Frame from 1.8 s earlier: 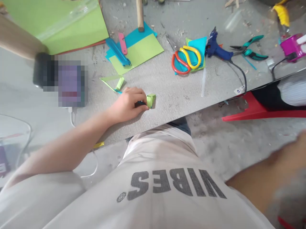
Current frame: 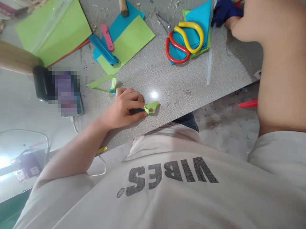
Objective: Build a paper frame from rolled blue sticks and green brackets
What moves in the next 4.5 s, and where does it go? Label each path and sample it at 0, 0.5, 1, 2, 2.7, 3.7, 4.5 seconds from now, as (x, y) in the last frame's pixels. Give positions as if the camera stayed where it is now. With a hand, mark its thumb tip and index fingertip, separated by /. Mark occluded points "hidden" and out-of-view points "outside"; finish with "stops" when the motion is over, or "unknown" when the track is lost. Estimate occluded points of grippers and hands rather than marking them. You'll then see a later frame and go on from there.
blue hot glue gun: (225, 11) (226, 4) (274, 38) (171, 119) (170, 119) (240, 62) (207, 55)
left hand: (146, 111)/(147, 113) (148, 111)/(148, 111) (148, 113)/(147, 111) (145, 113)/(147, 110) (146, 112)/(145, 110) (142, 111)/(146, 111) (136, 110)/(148, 110)
right hand: (230, 21)/outside (229, 22)/(260, 12) (282, 6)/(229, 57) (166, 124)/(172, 123) (166, 123)/(170, 121) (224, 82)/(221, 69) (157, 104)/(152, 106)

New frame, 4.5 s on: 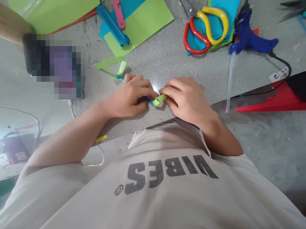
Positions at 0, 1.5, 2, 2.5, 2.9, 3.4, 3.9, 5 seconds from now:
blue paper stick with green brackets: (138, 92) (136, 93) (138, 95) (138, 99) (136, 98) (135, 99) (135, 97) (138, 98)
left hand: (143, 100)/(155, 102) (153, 95)/(156, 88) (154, 104)/(161, 87) (151, 100)/(160, 90) (151, 101)/(158, 92) (151, 102)/(153, 97) (147, 108)/(146, 109) (152, 108)/(150, 109)
right hand: (165, 96)/(159, 98) (164, 92)/(158, 96) (161, 93)/(155, 96) (162, 96)/(159, 98) (164, 103)/(158, 107) (158, 108)/(155, 110) (158, 109)/(155, 111) (155, 107)/(157, 113)

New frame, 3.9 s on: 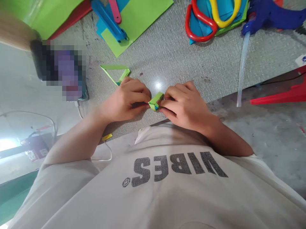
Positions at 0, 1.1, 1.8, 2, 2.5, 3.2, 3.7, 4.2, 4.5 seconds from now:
blue paper stick with green brackets: (136, 95) (139, 96) (140, 98) (140, 98) (143, 97) (141, 98) (140, 98) (140, 92) (143, 94)
left hand: (149, 106)/(148, 107) (153, 106)/(152, 107) (154, 105)/(153, 105) (154, 105)/(153, 105) (152, 105)/(154, 101) (154, 103)/(154, 108) (152, 103)/(155, 99) (131, 94)/(125, 82) (122, 97)/(122, 97)
right hand: (160, 106)/(157, 108) (157, 105)/(160, 110) (163, 110)/(157, 109) (165, 111)/(157, 107) (166, 111)/(158, 107) (165, 111)/(159, 106) (158, 107)/(158, 106) (163, 97)/(161, 101) (168, 92)/(165, 95)

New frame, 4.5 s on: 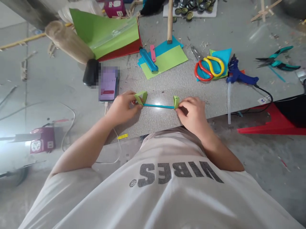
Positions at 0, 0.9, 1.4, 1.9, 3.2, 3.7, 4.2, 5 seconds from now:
blue paper sheet: (162, 49) (162, 49) (162, 49) (162, 49) (162, 49) (162, 49) (162, 49) (177, 37)
small green paper sheet: (166, 61) (166, 61) (166, 61) (166, 61) (166, 61) (166, 61) (166, 61) (175, 51)
left hand: (144, 105)/(143, 105) (139, 106)/(140, 108) (141, 106)/(138, 109) (145, 113)/(147, 104) (146, 114)/(133, 99) (124, 88)/(121, 83) (156, 70)/(159, 62) (160, 73)/(160, 64)

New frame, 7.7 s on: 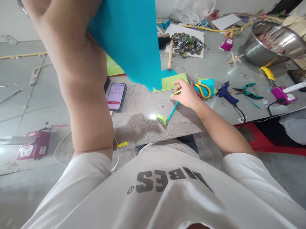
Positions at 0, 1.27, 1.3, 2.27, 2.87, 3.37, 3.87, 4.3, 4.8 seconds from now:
blue paper stick with green brackets: (172, 113) (177, 118) (176, 117) (166, 94) (166, 96) (167, 95) (163, 96) (160, 97) (160, 97)
blue paper sheet: (131, 38) (140, 84) (142, 85) (149, 95) (137, 86) (139, 97) (141, 110) (145, 125) (164, 130)
blue utility knife: (156, 83) (156, 83) (156, 83) (161, 87) (158, 85) stops
left hand: (64, 71)/outside (132, 77)/(132, 78) (133, 79)/(134, 80) (152, 86)/(158, 81) (141, 72)/(143, 68) unknown
right hand: (172, 99)/(171, 87) (174, 105)/(179, 103) (173, 104)/(178, 102) (167, 87)/(167, 82) (173, 86)/(168, 79) (171, 94)/(168, 88) (164, 93)/(166, 92) (159, 89)/(147, 86) (131, 86)/(118, 89)

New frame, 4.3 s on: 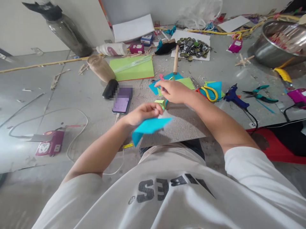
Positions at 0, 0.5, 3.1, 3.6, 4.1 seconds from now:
blue paper sheet: (149, 127) (167, 131) hidden (143, 99) (150, 110)
left hand: (162, 111)/(156, 114) (164, 128)/(166, 125) unknown
right hand: (164, 91)/(152, 88) (137, 89)/(125, 91) (132, 111)/(121, 116) (152, 87)/(149, 81) (151, 93)/(152, 89)

